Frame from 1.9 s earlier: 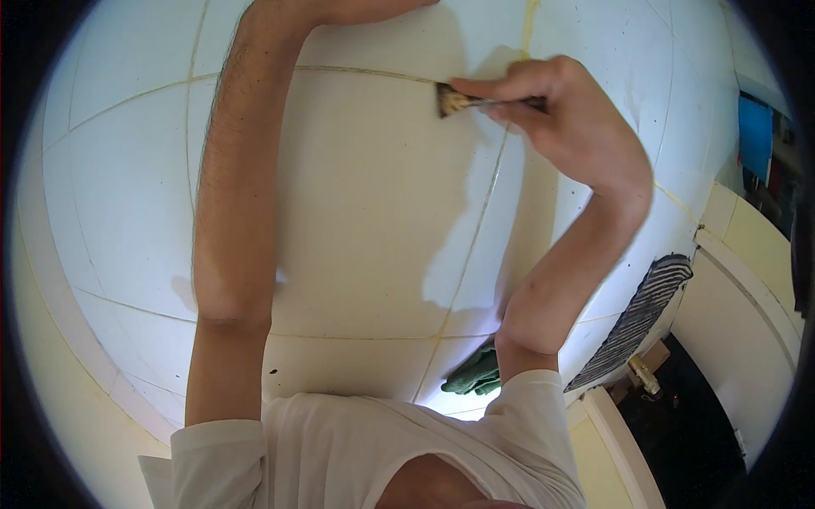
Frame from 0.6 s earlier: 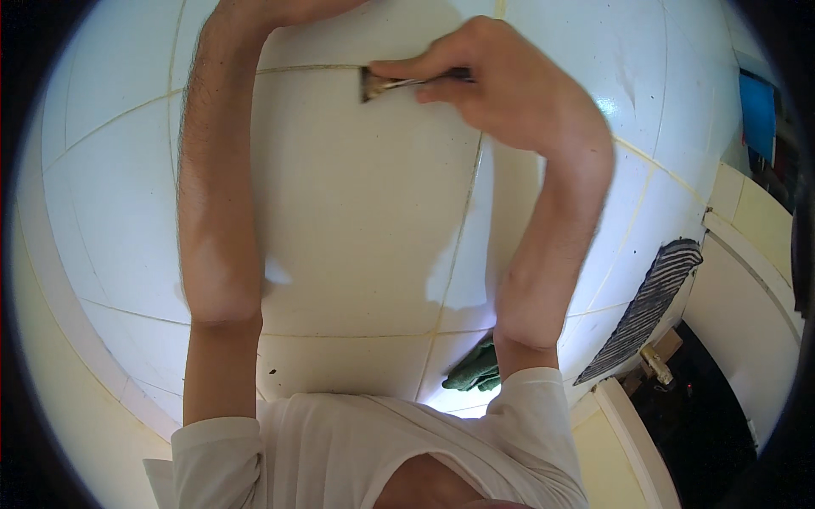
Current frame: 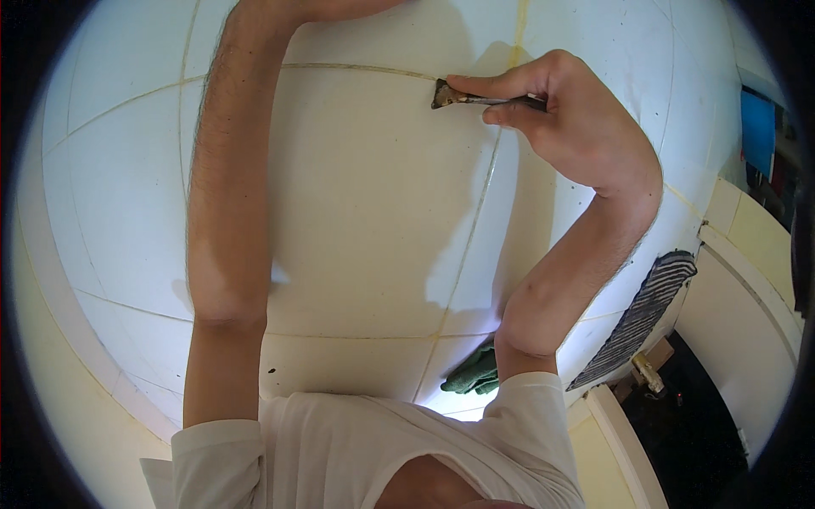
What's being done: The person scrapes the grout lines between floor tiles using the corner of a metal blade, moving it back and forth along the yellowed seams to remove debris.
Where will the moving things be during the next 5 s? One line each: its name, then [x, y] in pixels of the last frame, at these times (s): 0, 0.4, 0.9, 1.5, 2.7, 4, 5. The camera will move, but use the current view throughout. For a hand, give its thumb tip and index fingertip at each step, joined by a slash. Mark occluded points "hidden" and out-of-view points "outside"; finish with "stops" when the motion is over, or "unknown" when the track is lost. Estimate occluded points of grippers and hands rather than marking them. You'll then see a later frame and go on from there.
metal scraper with dark handle: [486, 101] [487, 96] [514, 94] [507, 98] [495, 97] [578, 86] [571, 73]
right hand: [494, 111]/[465, 89] [501, 108]/[466, 86] [508, 103]/[477, 78] [518, 117]/[483, 88] [502, 109]/[478, 89] [585, 85]/[581, 74] [581, 71]/[576, 57]

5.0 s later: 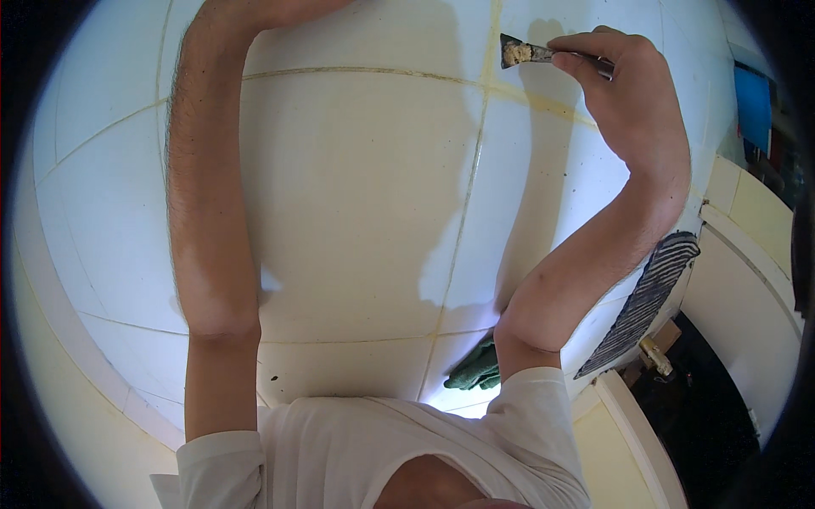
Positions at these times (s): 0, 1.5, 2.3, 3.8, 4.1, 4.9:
metal scraper with dark handle: [555, 56] [568, 45] [562, 29] [551, 33] [546, 39] [545, 31]
right hand: [565, 53]/[559, 40] [569, 48]/[572, 39] [552, 19]/[556, 30] [548, 5]/[552, 22] [542, 9]/[547, 25] [539, 10]/[546, 26]

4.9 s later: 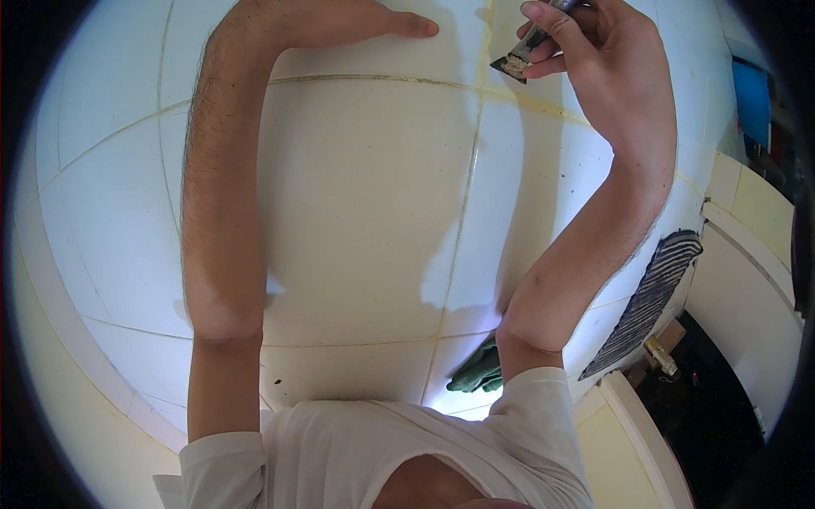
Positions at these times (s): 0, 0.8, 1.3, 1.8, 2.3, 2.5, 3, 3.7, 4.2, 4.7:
metal scraper with dark handle: [537, 34] [539, 34] [532, 28] [517, 33] [519, 31] [525, 24] [505, 42] [515, 32] [522, 24] [524, 27]
right hand: [531, 13]/[537, 30] [524, 11]/[536, 32] [530, 1]/[537, 19] [522, 1]/[523, 17] outside/[532, 10] outside/[539, 10] [516, 9]/[526, 22] outside/[531, 11] outside/[542, 11] outside/[541, 12]

